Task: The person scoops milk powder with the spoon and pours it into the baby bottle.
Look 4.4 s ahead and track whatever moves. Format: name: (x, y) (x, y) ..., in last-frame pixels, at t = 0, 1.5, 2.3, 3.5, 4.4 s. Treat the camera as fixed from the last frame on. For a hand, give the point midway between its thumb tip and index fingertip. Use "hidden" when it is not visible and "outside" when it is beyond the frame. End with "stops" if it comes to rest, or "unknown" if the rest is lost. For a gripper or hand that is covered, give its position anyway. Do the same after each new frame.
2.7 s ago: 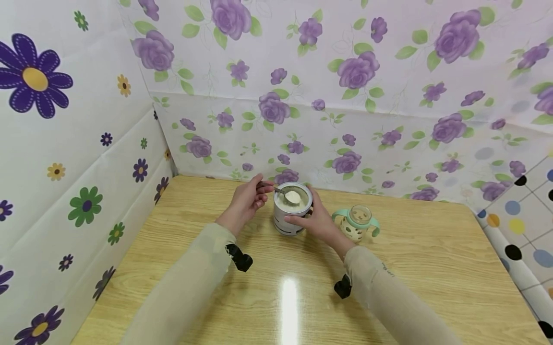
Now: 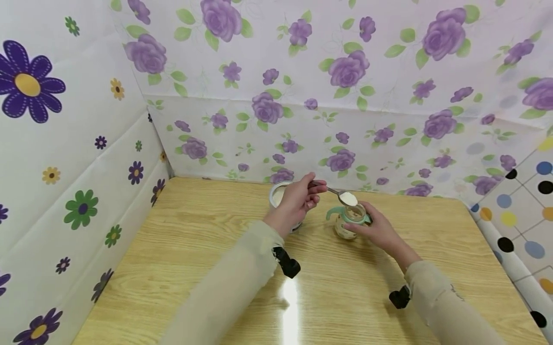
small metal spoon: (335, 193) (346, 204) (345, 204) (346, 202) (313, 183)
left hand: (316, 178) (342, 188) (337, 192) (343, 189) (298, 169)

